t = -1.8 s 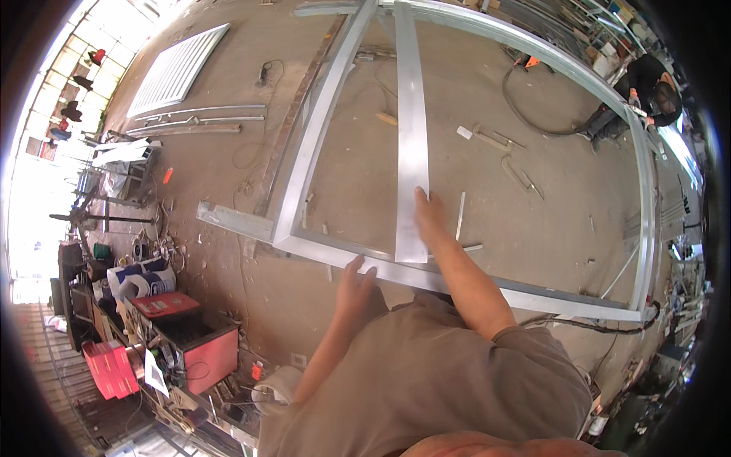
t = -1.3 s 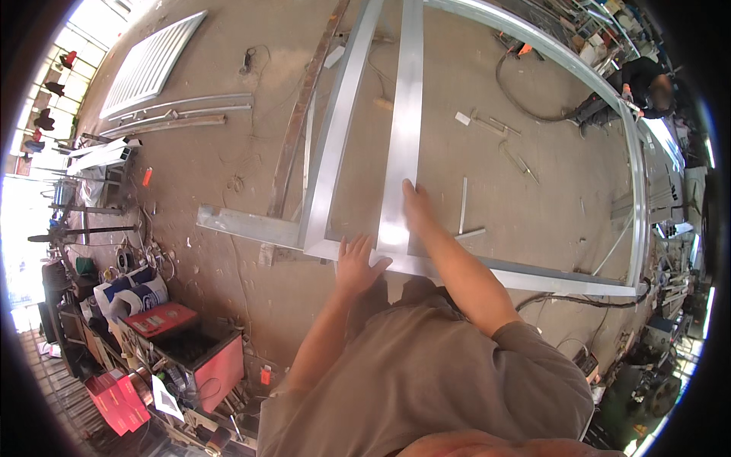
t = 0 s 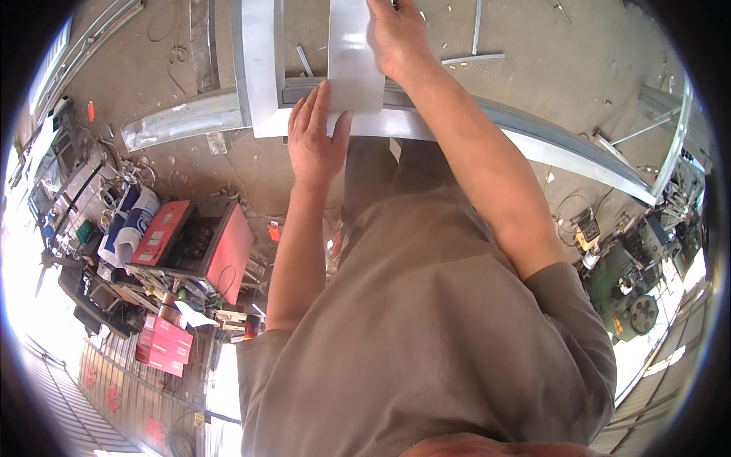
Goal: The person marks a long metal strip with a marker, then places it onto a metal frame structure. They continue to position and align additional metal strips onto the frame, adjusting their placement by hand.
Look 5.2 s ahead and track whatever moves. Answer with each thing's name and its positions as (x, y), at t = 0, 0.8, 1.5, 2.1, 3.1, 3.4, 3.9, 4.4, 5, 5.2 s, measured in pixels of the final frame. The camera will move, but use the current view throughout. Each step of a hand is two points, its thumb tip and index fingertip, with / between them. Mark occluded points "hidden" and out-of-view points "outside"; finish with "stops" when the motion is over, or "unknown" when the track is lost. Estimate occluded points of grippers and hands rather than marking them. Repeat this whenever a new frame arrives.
wide flat silver metal strip: (352, 23) (336, 37) (361, 29) hidden hidden hidden hidden hidden hidden hidden
left hand: (346, 114)/(324, 81) (351, 114)/(319, 80) (341, 121)/(309, 98) (275, 129)/(262, 120) (139, 186)/(142, 179) (119, 178)/(123, 176) (105, 41)/(109, 41) unknown
right hand: outside/(374, 4) outside/(367, 5) outside/(370, 8) (396, 7)/outside (180, 100)/(193, 92) (187, 104)/(197, 99) (183, 47)/(196, 47) unknown

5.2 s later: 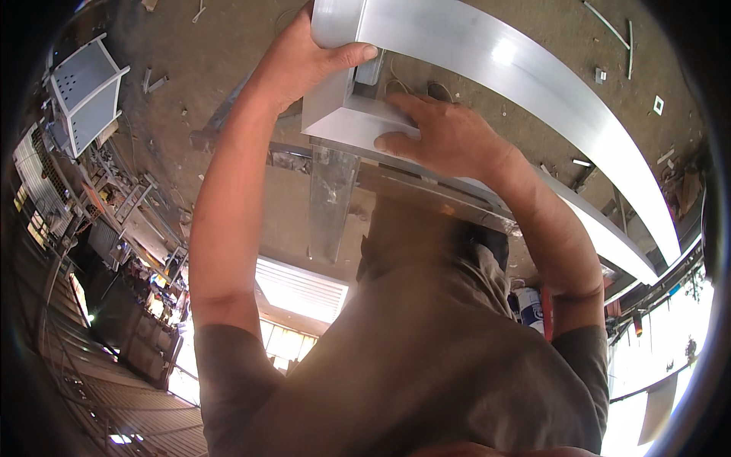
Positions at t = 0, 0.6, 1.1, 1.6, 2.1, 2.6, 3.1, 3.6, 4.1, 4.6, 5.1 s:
silver square tube with mitred ends: (520, 189) (519, 186) (521, 192) (534, 182) (546, 166) (538, 171) (531, 190) (542, 173) (547, 134) (537, 147) (529, 165)
left hand: (377, 55)/(360, 9) (364, 47)/(346, 11) (363, 51)/(342, 17) (351, 36)/(362, 7) (290, 54)/(308, 40) (327, 121)/(320, 102) (335, 108)/(282, 80) (324, 71)/(275, 34) (321, 47)/(270, 11) (318, 55)/(270, 33) (322, 75)/(271, 49)
right hand: (388, 145)/(394, 103) (390, 145)/(391, 101) (391, 142)/(397, 100) (394, 141)/(403, 99) (403, 134)/(403, 92) (394, 158)/(384, 99) (384, 162)/(377, 109) (365, 151)/(362, 96) (448, 162)/(475, 121) (504, 188)/(526, 157) (516, 199)/(527, 157)

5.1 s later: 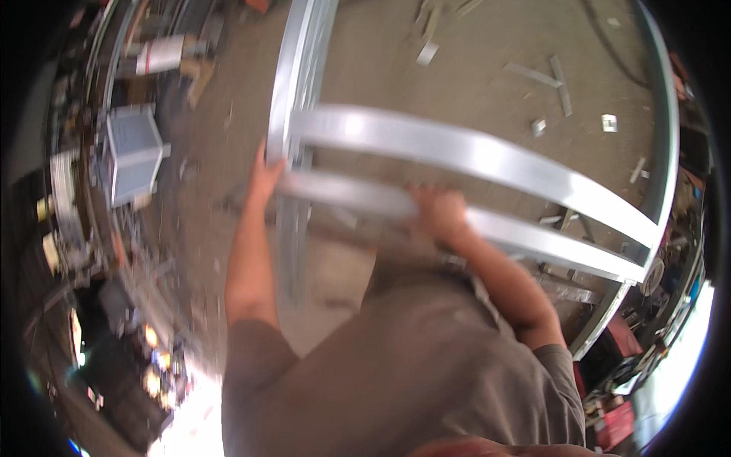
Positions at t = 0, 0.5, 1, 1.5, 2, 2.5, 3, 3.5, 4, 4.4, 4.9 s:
silver square tube with mitred ends: (468, 223) (422, 209) (425, 211) (455, 223) (462, 220) (462, 220) (431, 210) stops
left hand: (284, 161)/(262, 147) (275, 179)/(276, 176) (274, 182)/(277, 184) (275, 188)/(278, 188) (288, 170)/(280, 174) (287, 170)/(278, 173) (280, 176)/(280, 174) (277, 173)/(277, 170) stops

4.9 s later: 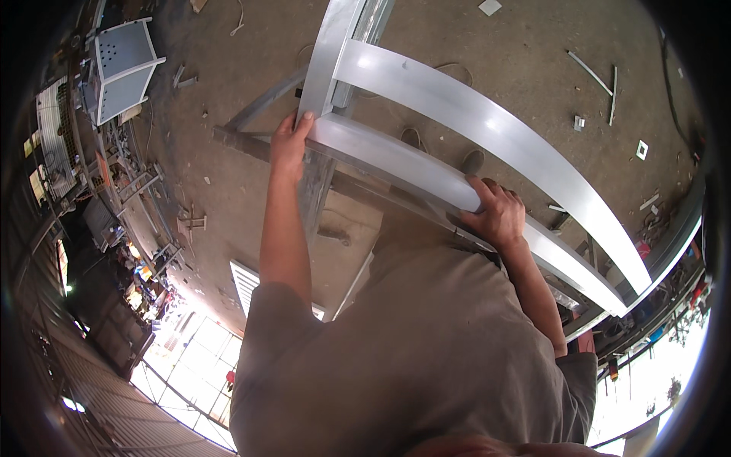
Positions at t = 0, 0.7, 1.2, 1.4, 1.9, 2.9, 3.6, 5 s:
silver square tube with mitred ends: (482, 203) (499, 216) (484, 203) (483, 203) (485, 204) (483, 207) (456, 184) (418, 179)
left hand: (311, 112)/(309, 110) (327, 111)/(308, 109) (328, 108)/(311, 108) (322, 105)/(312, 108) (328, 102)/(307, 109) (338, 89)/(311, 62) (345, 86)/(326, 51) (345, 91)/(323, 72)
right hand: (468, 213)/(472, 181) (463, 211)/(469, 183) (469, 211)/(472, 180) (470, 211)/(471, 180) (470, 212)/(471, 179) (470, 211)/(474, 179) (465, 207)/(471, 168) (364, 156)/(367, 128)

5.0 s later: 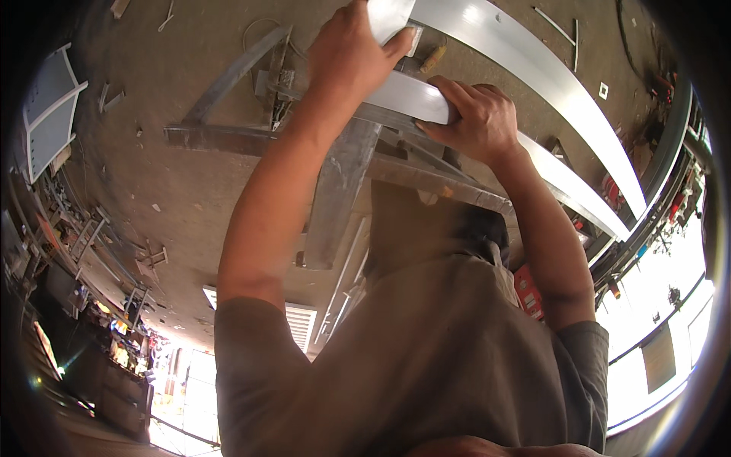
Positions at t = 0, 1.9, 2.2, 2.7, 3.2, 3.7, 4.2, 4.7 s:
silver square tube with mitred ends: (514, 143) (557, 141) (568, 154) (592, 206) (591, 211) (601, 210) (585, 202) (594, 201)
left hand: (408, 33)/(366, 9) (570, 189)/(582, 166) (591, 208)/(599, 182) (602, 226)/(607, 204) (603, 230)/(609, 210) (604, 232)/(607, 214) (604, 228)/(605, 209) (585, 247)/(593, 236)
right hand: (428, 120)/(435, 84) (588, 259)/(592, 255) (605, 253)/(603, 247) (620, 234)/(614, 225) (613, 238)/(609, 230) (614, 238)/(613, 233) (615, 230)/(612, 223) (600, 232)/(598, 224)

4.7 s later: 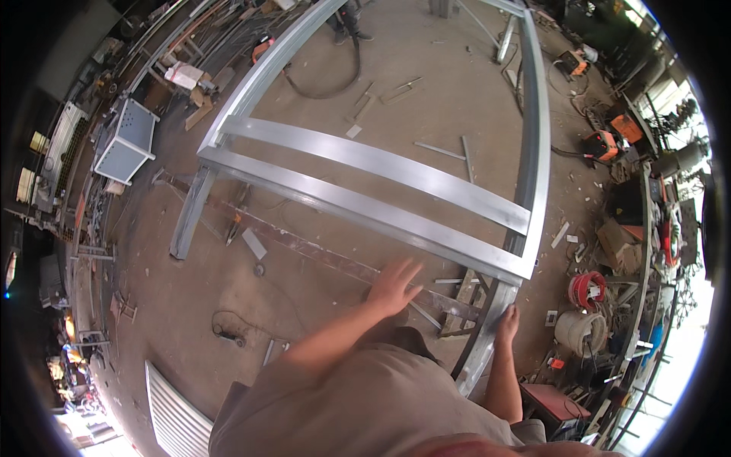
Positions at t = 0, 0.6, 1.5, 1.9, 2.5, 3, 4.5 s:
left hand: (418, 288)/(418, 266) (343, 347)/(339, 340) (473, 355)/(448, 334) (462, 356)/(438, 342) (507, 318)/(487, 315) (538, 217)/(529, 221) (535, 19)/(525, 12)
right hand: (510, 306)/(510, 303) (446, 401)/(443, 401) (461, 440)/(458, 437) (503, 415)/(501, 414) (567, 321)/(563, 324) (600, 243)/(594, 251) (552, 27)/(550, 30)

